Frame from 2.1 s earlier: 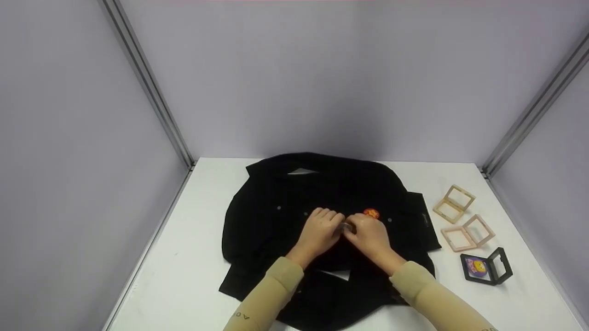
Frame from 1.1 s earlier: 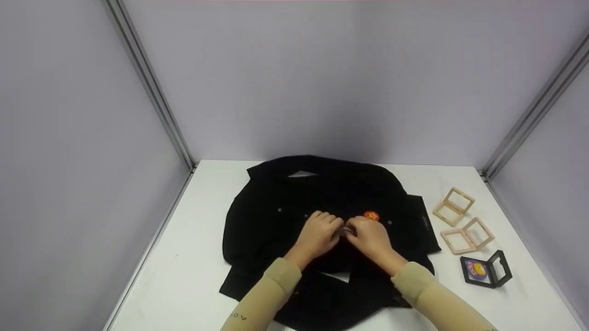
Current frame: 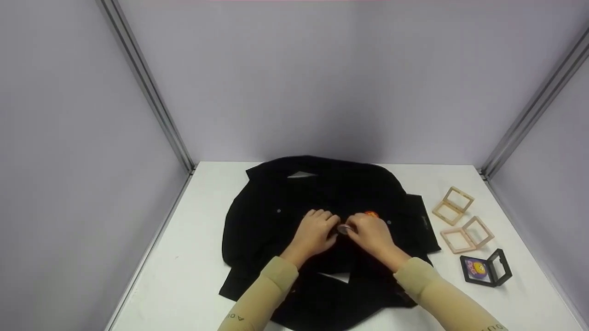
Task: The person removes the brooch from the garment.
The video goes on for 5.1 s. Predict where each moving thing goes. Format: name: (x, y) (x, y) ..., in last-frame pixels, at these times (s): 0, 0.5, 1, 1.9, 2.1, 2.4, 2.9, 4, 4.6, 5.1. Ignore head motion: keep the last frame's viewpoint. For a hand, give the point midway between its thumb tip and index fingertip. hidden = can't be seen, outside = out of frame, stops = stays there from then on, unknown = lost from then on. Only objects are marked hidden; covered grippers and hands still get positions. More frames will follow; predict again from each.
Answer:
white round brooch with red flower: (345, 229) (346, 229) (349, 231) (360, 231) (362, 232) (367, 233) (378, 233) (405, 229) (426, 228) (445, 229)
left hand: (335, 227) (332, 231) (325, 235) (309, 246) stops
right hand: (345, 229) (347, 228) (350, 230) (361, 231) (365, 232) (370, 235) (381, 234) (407, 229) (426, 229) (443, 231)

